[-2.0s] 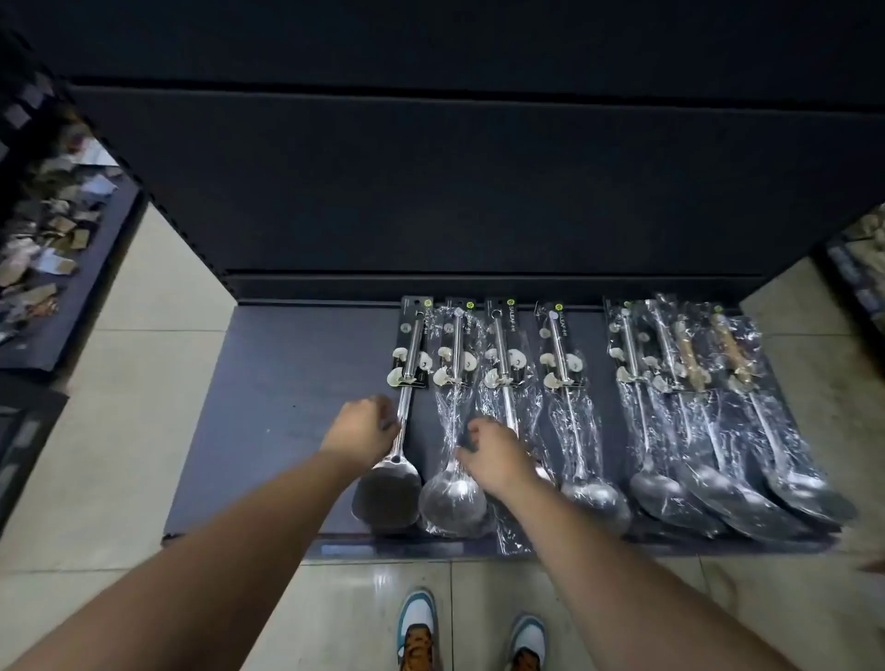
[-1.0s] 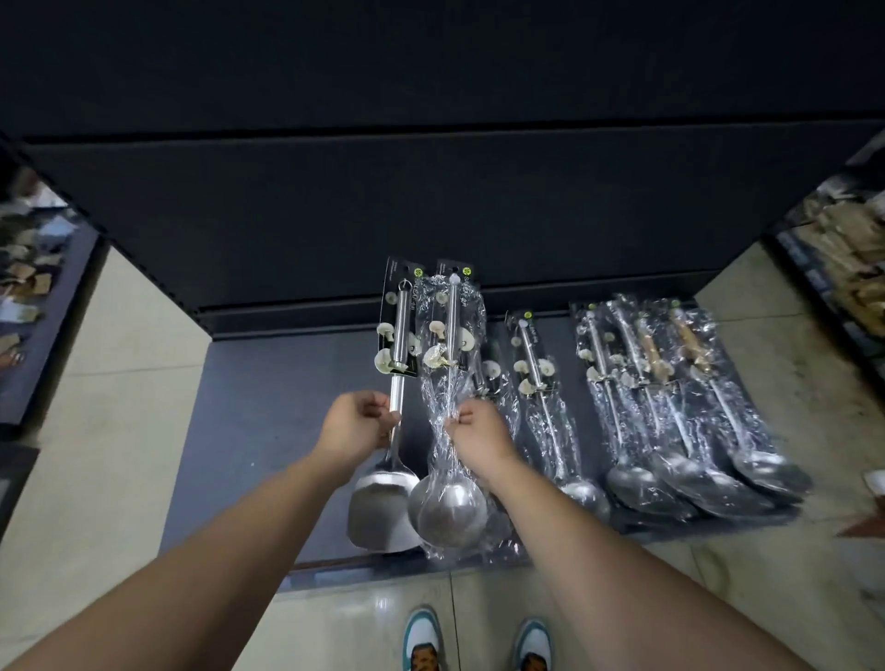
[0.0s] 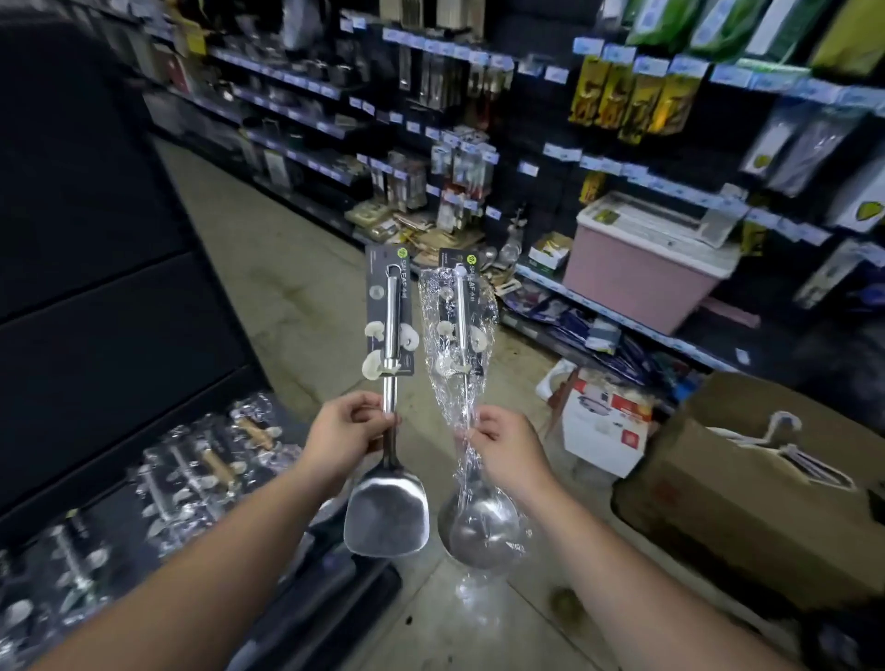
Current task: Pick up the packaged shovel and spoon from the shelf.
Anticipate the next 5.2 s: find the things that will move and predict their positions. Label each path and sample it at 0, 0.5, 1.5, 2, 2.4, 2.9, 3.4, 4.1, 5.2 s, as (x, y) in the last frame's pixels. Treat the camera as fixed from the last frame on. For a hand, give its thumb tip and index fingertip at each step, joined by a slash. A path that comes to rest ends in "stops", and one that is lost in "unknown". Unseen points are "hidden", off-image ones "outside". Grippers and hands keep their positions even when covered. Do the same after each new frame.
steel spatula on black card: (389, 405) (463, 293) (359, 104) (293, 45) (288, 10) outside outside outside outside
plastic-wrapped steel ladle: (469, 412) (512, 295) (394, 103) (329, 51) (319, 17) outside outside outside outside
left hand: (391, 421)/(389, 417) (464, 302)/(460, 296) (361, 111)/(361, 105) (294, 51)/(293, 46) (290, 16)/(290, 14) outside outside outside outside
right hand: (464, 434)/(475, 437) (513, 306)/(513, 298) (395, 106)/(395, 102) (328, 58)/(329, 53) (317, 20)/(320, 20) outside outside outside outside

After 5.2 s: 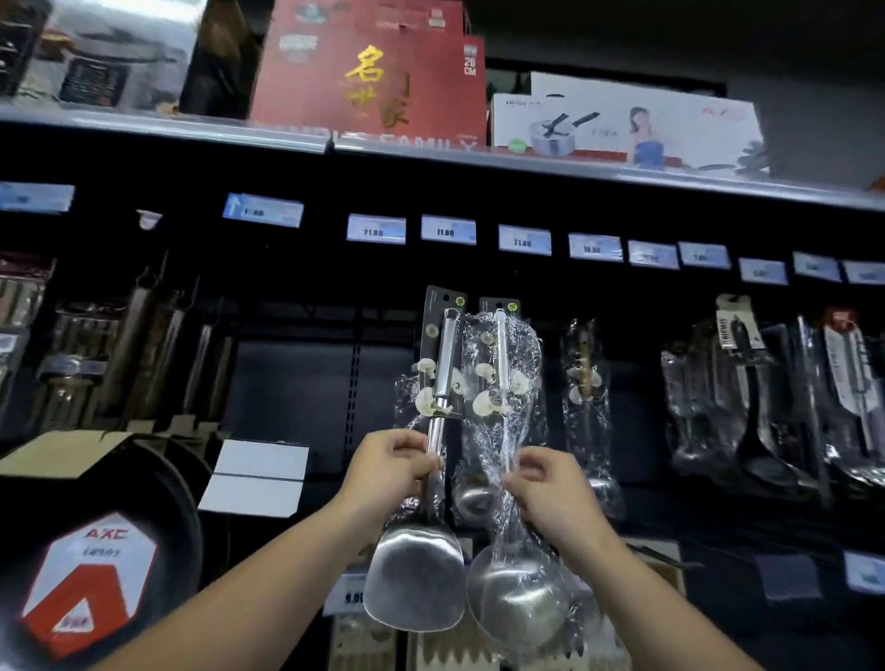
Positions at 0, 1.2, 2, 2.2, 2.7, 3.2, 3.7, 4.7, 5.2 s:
steel spatula on black card: (433, 457) (454, 401) (460, 403) (459, 403) (459, 402) (458, 401) (452, 410) (438, 408) (451, 417)
plastic-wrapped steel ladle: (507, 468) (527, 413) (531, 413) (530, 421) (530, 414) (524, 426) (513, 425) (485, 417) (494, 425)
left hand: (435, 460)/(431, 451) (445, 403)/(445, 397) (449, 407)/(451, 404) (448, 406)/(449, 401) (450, 406)/(446, 398) (448, 408)/(447, 401) (444, 416)/(439, 406) (428, 422)/(429, 424) (449, 456)/(429, 448)
right hand: (502, 477)/(506, 485) (519, 419)/(523, 405) (522, 420)/(523, 411) (520, 424)/(528, 415) (522, 421)/(523, 406) (519, 431)/(517, 418) (512, 436)/(507, 429) (488, 440)/(482, 430) (494, 465)/(502, 449)

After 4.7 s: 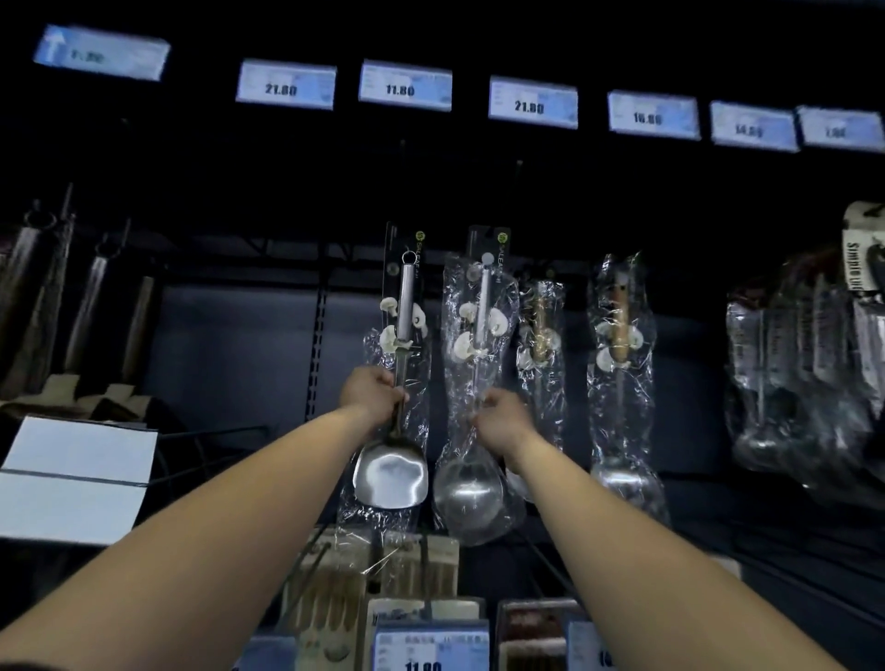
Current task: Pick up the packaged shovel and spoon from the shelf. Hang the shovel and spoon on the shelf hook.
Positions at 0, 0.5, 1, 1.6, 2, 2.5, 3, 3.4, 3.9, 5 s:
steel spatula on black card: (400, 374) (400, 384) (406, 410) stops
plastic-wrapped steel ladle: (477, 387) (479, 397) (483, 411) stops
left hand: (400, 392)/(397, 395) (416, 442)/(391, 428) (466, 556)/(443, 489) unknown
right hand: (481, 417)/(473, 403) (480, 457)/(495, 432) (584, 567)/(591, 503) unknown

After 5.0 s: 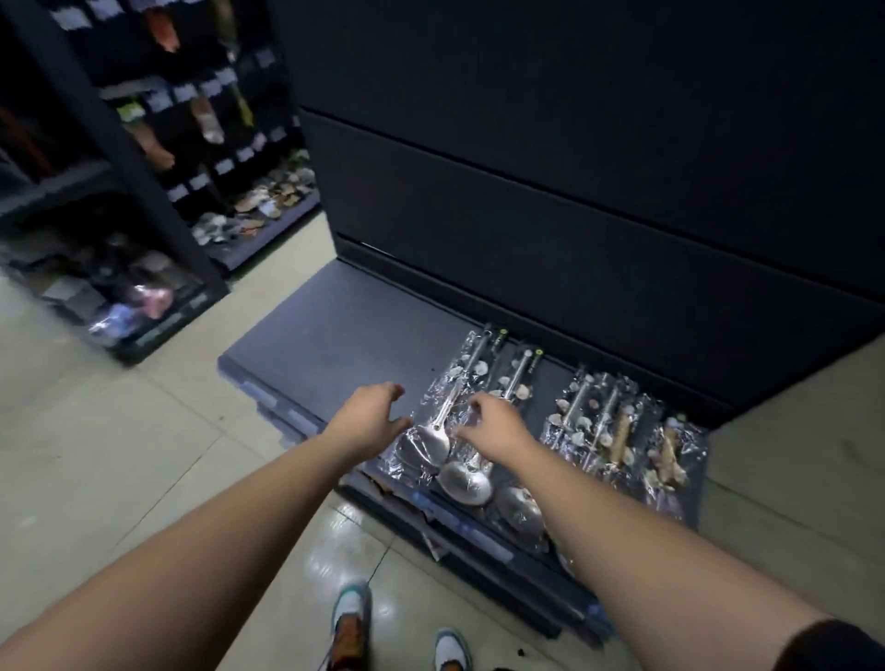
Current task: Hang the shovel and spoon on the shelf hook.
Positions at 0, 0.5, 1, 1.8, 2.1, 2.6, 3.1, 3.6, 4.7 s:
plastic-wrapped steel spatula: (451, 401) (451, 401) (453, 400) (466, 377) (518, 375) (878, 611) outside outside outside
plastic-wrapped steel ladle: (498, 415) (498, 415) (493, 423) (512, 405) (572, 421) outside outside outside outside
left hand: (411, 416)/(398, 386) (444, 394)/(437, 378) (461, 401)/(454, 394) (475, 383)/(467, 373) (524, 384)/(517, 372) outside/(878, 610) outside outside outside
right hand: (452, 431)/(468, 402) (488, 422)/(506, 412) (493, 424)/(502, 428) (512, 407)/(512, 413) (568, 426)/(567, 435) outside outside outside outside

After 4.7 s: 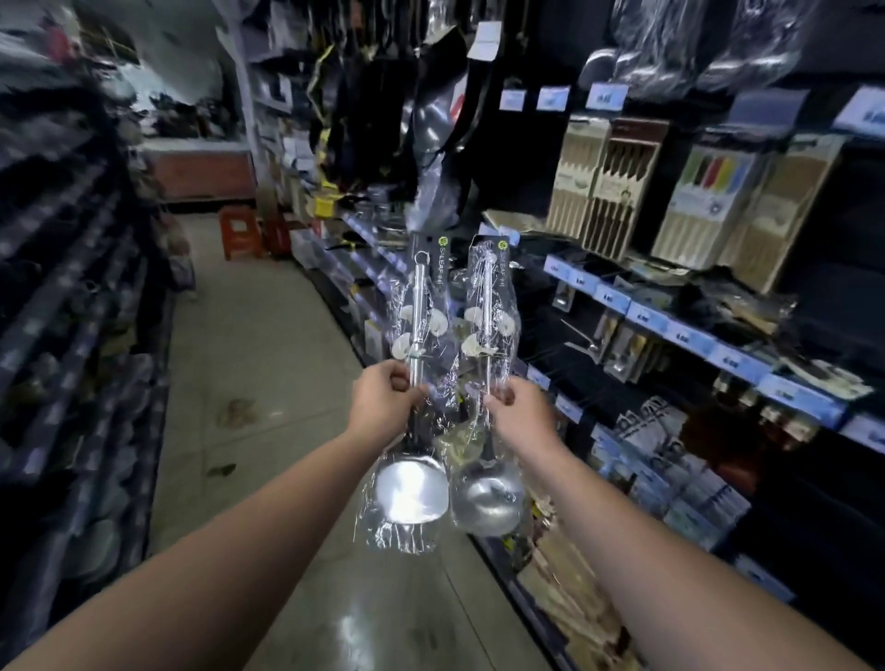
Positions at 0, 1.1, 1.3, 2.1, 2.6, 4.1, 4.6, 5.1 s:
plastic-wrapped steel spatula: (415, 385) (487, 213) (479, 198) (476, 145) (514, 63) outside outside outside
plastic-wrapped steel ladle: (488, 387) (523, 218) (512, 211) (506, 157) (552, 63) outside stops
left hand: (426, 389)/(413, 386) (492, 218)/(487, 214) (482, 202)/(478, 198) (479, 148)/(476, 145) (521, 62)/(515, 59) outside outside outside
right hand: (488, 396)/(501, 408) (522, 225)/(522, 229) (509, 214)/(510, 222) (503, 162)/(503, 170) (552, 68)/(552, 76) outside stops

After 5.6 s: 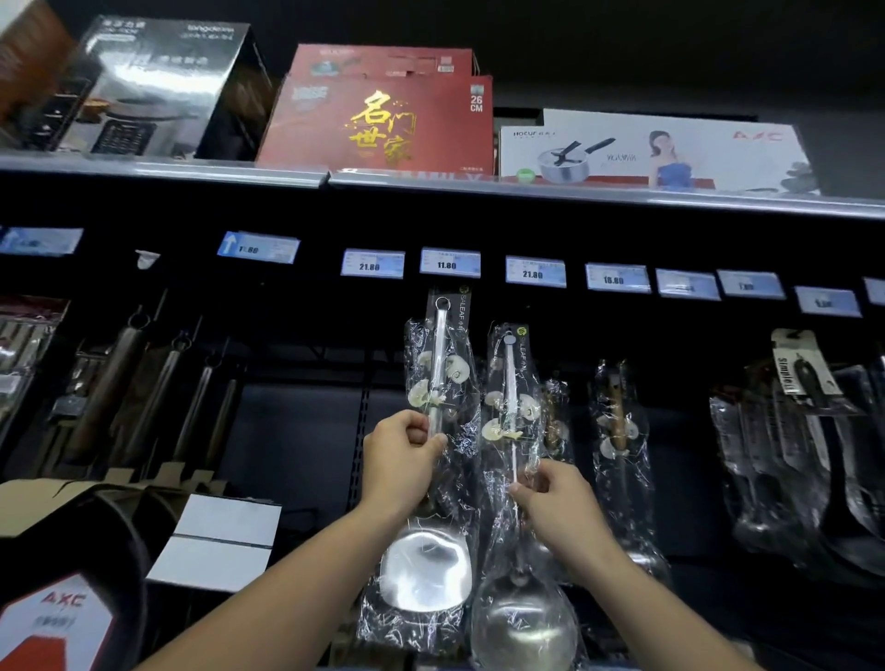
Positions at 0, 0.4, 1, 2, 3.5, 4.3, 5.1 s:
plastic-wrapped steel spatula: (433, 445) (439, 453) (439, 445) (435, 477) (431, 461) (437, 464) (439, 461)
plastic-wrapped steel ladle: (516, 491) (519, 487) (520, 490) (519, 491) (530, 460) (532, 458) (539, 473)
left hand: (445, 433)/(435, 430) (450, 445)/(442, 445) (450, 433)/(440, 436) (443, 476)/(439, 478) (446, 454)/(442, 455) stops
right hand: (508, 483)/(527, 500) (514, 484)/(529, 499) (514, 483)/(534, 500) (514, 494)/(538, 513) (529, 457)/(546, 471) (528, 452)/(540, 466) (537, 470)/(556, 487)

